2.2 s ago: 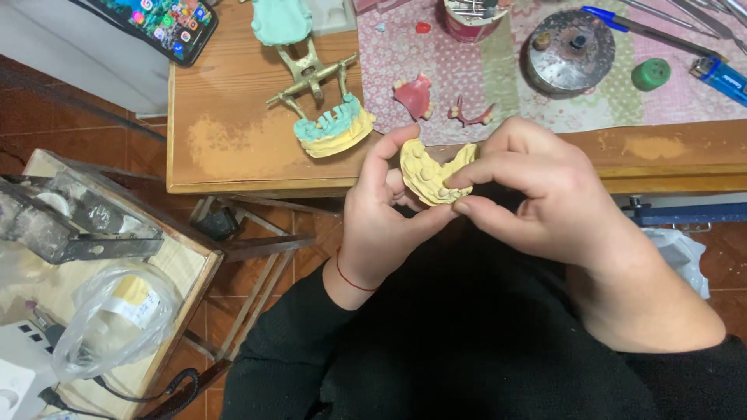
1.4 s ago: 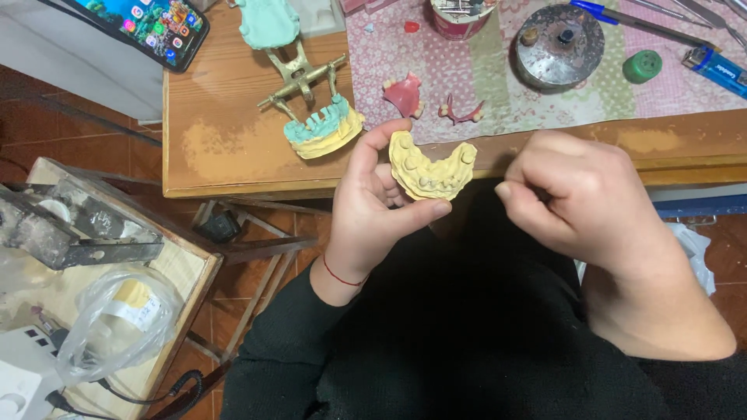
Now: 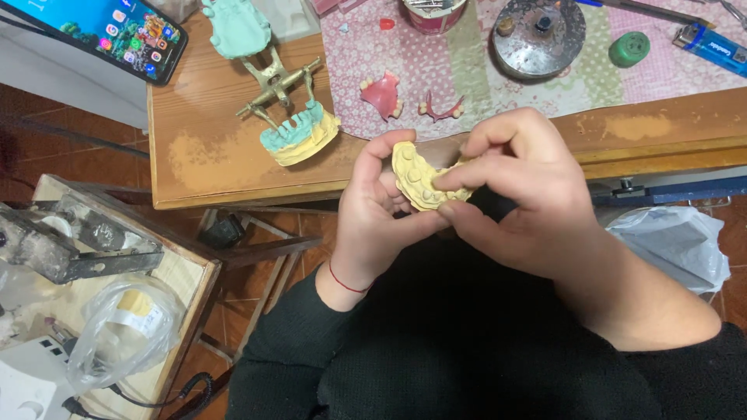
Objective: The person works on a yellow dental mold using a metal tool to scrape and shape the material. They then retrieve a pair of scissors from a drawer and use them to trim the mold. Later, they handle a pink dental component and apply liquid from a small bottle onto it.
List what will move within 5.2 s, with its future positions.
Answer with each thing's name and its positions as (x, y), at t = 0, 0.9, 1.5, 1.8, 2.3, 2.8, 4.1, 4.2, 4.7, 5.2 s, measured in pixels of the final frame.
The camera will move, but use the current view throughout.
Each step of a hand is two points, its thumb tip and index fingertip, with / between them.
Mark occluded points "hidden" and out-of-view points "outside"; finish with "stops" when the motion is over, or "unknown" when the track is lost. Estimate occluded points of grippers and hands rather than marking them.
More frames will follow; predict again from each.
yellow plaster dental mold: (423, 181) (416, 177) (411, 168) (398, 175) (411, 167) (410, 160) (418, 174) (417, 174) (419, 177) (423, 180)
thin metal carving tool: hidden hidden hidden outside outside hidden (455, 197) (454, 197) (451, 199) (451, 204)
left hand: (446, 217)/(412, 135) (439, 200)/(376, 148) (440, 198)/(374, 126) (430, 212)/(370, 142) (430, 206)/(383, 122) (432, 194)/(377, 120) (446, 197)/(393, 151) stops
right hand: (447, 203)/(455, 178) (492, 185)/(494, 178) (471, 189)/(511, 197) (610, 108)/(617, 108) outside (719, 136)/(709, 116) (486, 206)/(485, 195) (485, 204)/(484, 196) (481, 206)/(481, 200) (478, 213)/(478, 205)

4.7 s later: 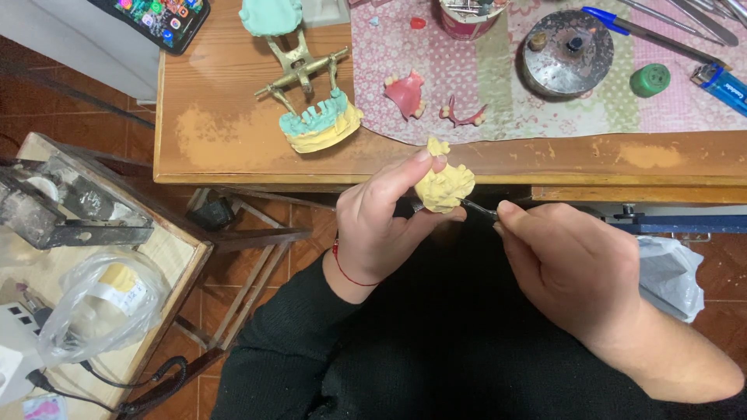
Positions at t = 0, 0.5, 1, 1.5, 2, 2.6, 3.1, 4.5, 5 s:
yellow plaster dental mold: (445, 183) (448, 186) (459, 177) (446, 176) (448, 176) (449, 180) (459, 182) (464, 172) (442, 166)
thin metal carving tool: (481, 209) (480, 214) (489, 207) (507, 201) (495, 199) (491, 205) (491, 208) (496, 187) (498, 208)
left hand: (463, 208)/(424, 157) (461, 209)/(428, 157) (468, 205)/(447, 157) (470, 208)/(421, 149) (476, 203)/(426, 157) (474, 205)/(425, 155) (472, 211)/(440, 156) (457, 182)/(450, 165) (460, 184)/(423, 150)
right hand: (501, 219)/(502, 213) (497, 225)/(499, 217) (508, 219)/(507, 200) (520, 209)/(533, 200) (512, 214)/(517, 198) (504, 217)/(511, 207) (512, 218)/(512, 206) (505, 198)/(522, 195) (510, 208)/(540, 212)

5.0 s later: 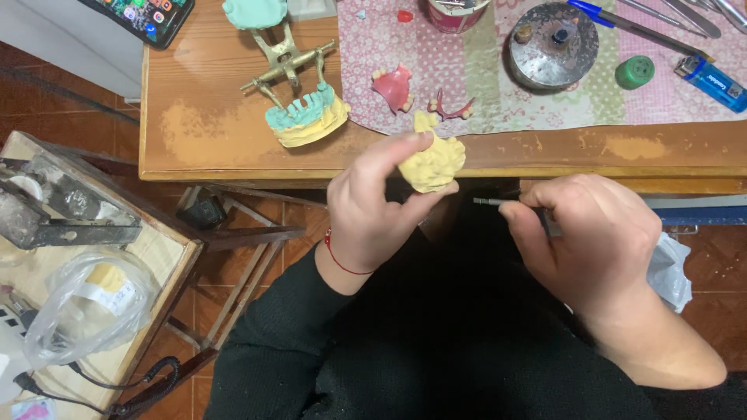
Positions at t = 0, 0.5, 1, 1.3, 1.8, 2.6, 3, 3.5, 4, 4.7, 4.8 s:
yellow plaster dental mold: (433, 161) (436, 170) (443, 167) (453, 174) (459, 184) (458, 176) (461, 175) (440, 156) (387, 177) (405, 164) (406, 163)
thin metal carving tool: (490, 202) (516, 210) (522, 206) (532, 206) (542, 206) (548, 200) (548, 198) (580, 172) outside stops
left hand: (452, 179)/(414, 145) (456, 210)/(405, 145) (449, 206)/(410, 139) (442, 205)/(412, 126) (436, 206)/(419, 122) (434, 198)/(426, 127) (445, 201)/(430, 132) (440, 203)/(412, 100) (387, 208)/(356, 130) (402, 190)/(370, 117) (400, 189)/(369, 116)
right hand: (502, 202)/(532, 206) (497, 221)/(532, 200) (524, 204)/(543, 192) (533, 202)/(554, 191) (539, 201)/(562, 192) (546, 197)/(569, 190) (551, 194)/(571, 191) (566, 180)/(581, 171) outside (471, 124)/(461, 107) (471, 122)/(463, 108)

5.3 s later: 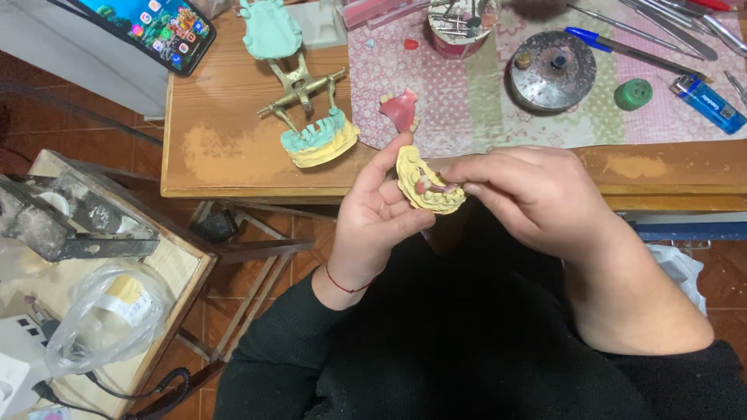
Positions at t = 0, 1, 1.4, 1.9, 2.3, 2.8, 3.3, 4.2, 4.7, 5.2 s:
yellow plaster dental mold: (428, 189) (432, 187) (440, 190) (441, 192) (438, 190) (442, 192) (443, 193) (446, 184) (452, 192) (453, 198)
narrow U-shaped pink partial denture: (434, 186) (446, 198) (447, 204) (447, 206) (445, 205) (448, 205) (448, 202) (452, 199) (454, 198) (455, 193)
left hand: (426, 216)/(402, 136) (434, 224)/(402, 150) (431, 224)/(411, 154) (429, 221)/(417, 166) (425, 217)/(412, 163) (432, 221)/(420, 172) (432, 218)/(421, 172) (422, 207)/(418, 141) (417, 200)/(411, 131) (454, 233)/(446, 180)
right hand: (467, 186)/(454, 172) (446, 234)/(452, 193) (447, 230)/(450, 203) (446, 227)/(442, 203) (492, 202)/(497, 149) (474, 203)/(461, 162) (473, 203)/(463, 164) (475, 214)/(477, 140) (461, 229)/(485, 150) (477, 222)/(475, 146)

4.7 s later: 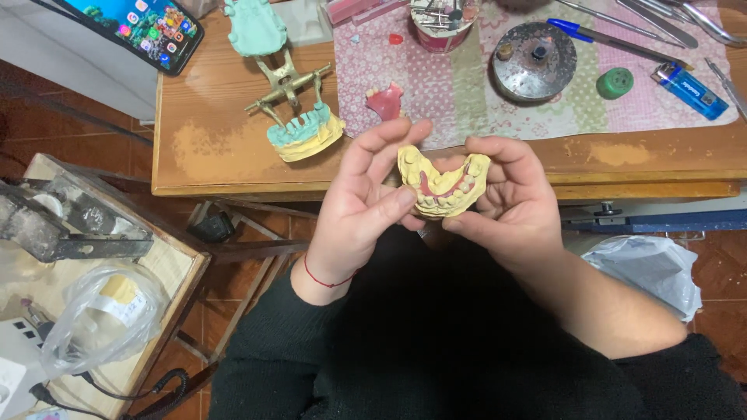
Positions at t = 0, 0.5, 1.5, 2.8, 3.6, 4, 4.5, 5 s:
yellow plaster dental mold: (444, 187) (445, 193) (447, 197) (464, 193) (472, 195) (470, 199) (532, 150) (571, 142)
narrow U-shaped pink partial denture: (446, 192) (447, 188) (451, 186) (479, 180) (466, 180) (465, 190) (440, 119) (428, 106)
left hand: (409, 195)/(402, 126) (445, 227)/(437, 174) (421, 183)/(416, 182) (407, 182)/(402, 167) (449, 225)/(456, 194) (449, 226)/(452, 200) (436, 149)/(436, 125) (389, 152)/(399, 122)
right hand: (453, 223)/(475, 144) (469, 216)/(466, 141) (461, 223)/(457, 149) (510, 205)/(477, 140) (500, 208)/(470, 147) (488, 213)/(465, 144) (545, 184)/(581, 106) (562, 181)/(634, 108)

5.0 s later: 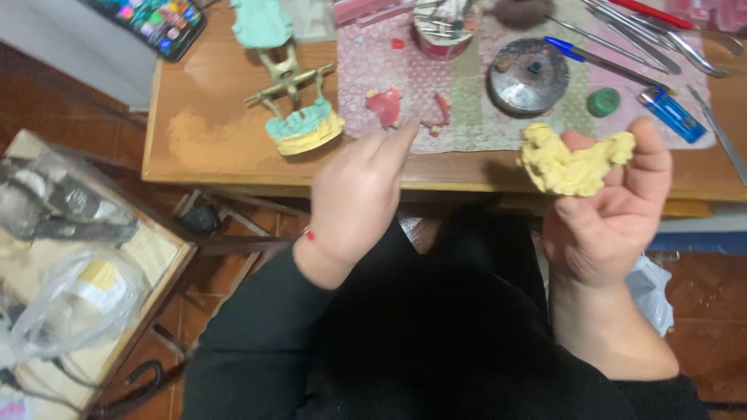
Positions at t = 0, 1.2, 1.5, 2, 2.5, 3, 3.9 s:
yellow plaster dental mold: (573, 162) (100, 319) (76, 318) hidden hidden hidden hidden
clear plastic bag with contents: (82, 306) outside outside outside outside (1, 342) (43, 310)
left hand: (396, 157)/(409, 129) (60, 341)/(19, 334) (54, 372)/outside (47, 365)/(12, 357) (96, 305)/(97, 290) (82, 305)/(92, 292) (80, 290)/(90, 290)
right hand: (563, 199)/(635, 135) (123, 335)/(102, 307) (90, 329)/(84, 312) (117, 334)/(108, 321) (137, 321)/(129, 303) (110, 330)/(109, 306) (119, 283)/(118, 276)

